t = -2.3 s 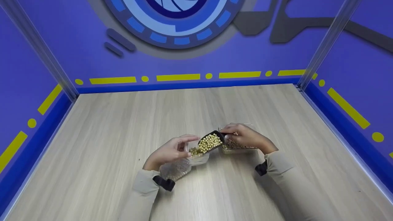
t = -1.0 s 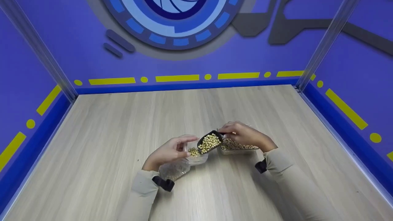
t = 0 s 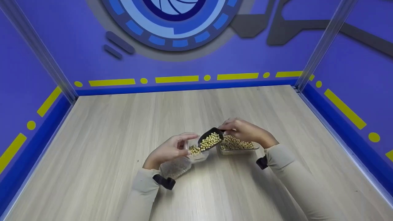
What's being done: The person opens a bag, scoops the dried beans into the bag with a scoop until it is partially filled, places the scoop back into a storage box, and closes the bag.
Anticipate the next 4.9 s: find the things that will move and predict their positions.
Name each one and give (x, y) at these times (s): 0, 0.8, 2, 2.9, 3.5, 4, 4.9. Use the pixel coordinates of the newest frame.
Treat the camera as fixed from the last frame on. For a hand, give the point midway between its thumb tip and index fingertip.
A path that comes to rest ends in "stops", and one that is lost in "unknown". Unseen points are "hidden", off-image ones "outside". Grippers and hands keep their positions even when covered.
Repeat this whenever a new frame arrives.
black plastic scoop: (211, 138) (213, 135) (212, 132) (223, 130) (236, 127) (246, 127) (254, 130)
right hand: (223, 134) (224, 130) (224, 127) (236, 126) (247, 124) (256, 124) (261, 127)

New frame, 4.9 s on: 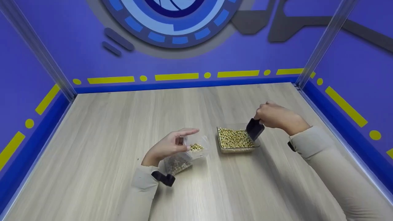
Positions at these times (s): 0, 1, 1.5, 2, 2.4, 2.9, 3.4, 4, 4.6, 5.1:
black plastic scoop: (255, 128) (250, 134) (249, 134) (247, 134) (244, 134) (241, 135) (239, 135) (235, 137) stops
right hand: (262, 125) (258, 129) (255, 130) (253, 129) (252, 129) (249, 131) (248, 133) (244, 136) stops

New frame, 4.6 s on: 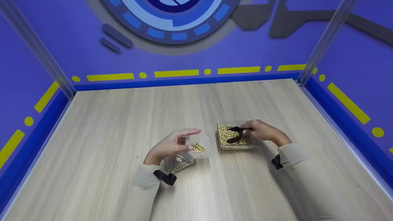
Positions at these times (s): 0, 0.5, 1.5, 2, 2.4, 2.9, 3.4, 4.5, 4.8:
black plastic scoop: (234, 134) (233, 134) (233, 133) (233, 132) (234, 131) (234, 131) (234, 129) (235, 124) (234, 125)
right hand: (243, 132) (243, 132) (244, 130) (245, 129) (245, 129) (245, 129) (247, 127) (248, 123) (247, 124)

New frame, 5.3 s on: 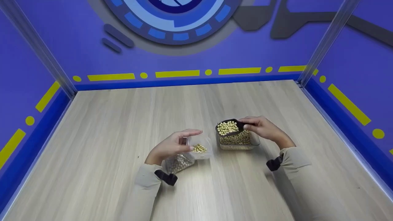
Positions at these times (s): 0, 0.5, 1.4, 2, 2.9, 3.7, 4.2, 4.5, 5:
black plastic scoop: (230, 128) (224, 132) (216, 135) stops
right hand: (243, 126) (236, 130) (229, 132) stops

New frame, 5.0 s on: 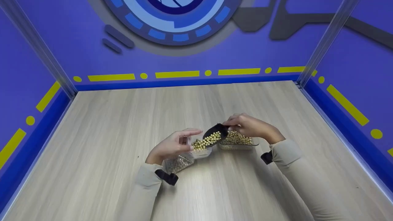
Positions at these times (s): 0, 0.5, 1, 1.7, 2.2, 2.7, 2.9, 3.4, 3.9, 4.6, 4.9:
black plastic scoop: (216, 134) (216, 132) (216, 131) (216, 127) (217, 126) (221, 123) (224, 123) (235, 123) (244, 125) (248, 126) (249, 126)
left hand: (199, 143) (199, 142) (198, 140) (197, 136) stops
right hand: (228, 130) (227, 128) (228, 126) (228, 123) (229, 122) (234, 120) (237, 120) (246, 120) (255, 122) stops

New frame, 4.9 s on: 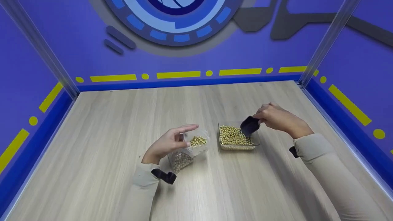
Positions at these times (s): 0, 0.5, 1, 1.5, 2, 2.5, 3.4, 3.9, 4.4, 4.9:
black plastic scoop: (250, 126) (249, 126) (247, 127) (245, 128) (243, 130) (240, 130) (234, 132) stops
right hand: (259, 122) (259, 123) (256, 124) (254, 124) (253, 126) (249, 127) (244, 129) (243, 131) stops

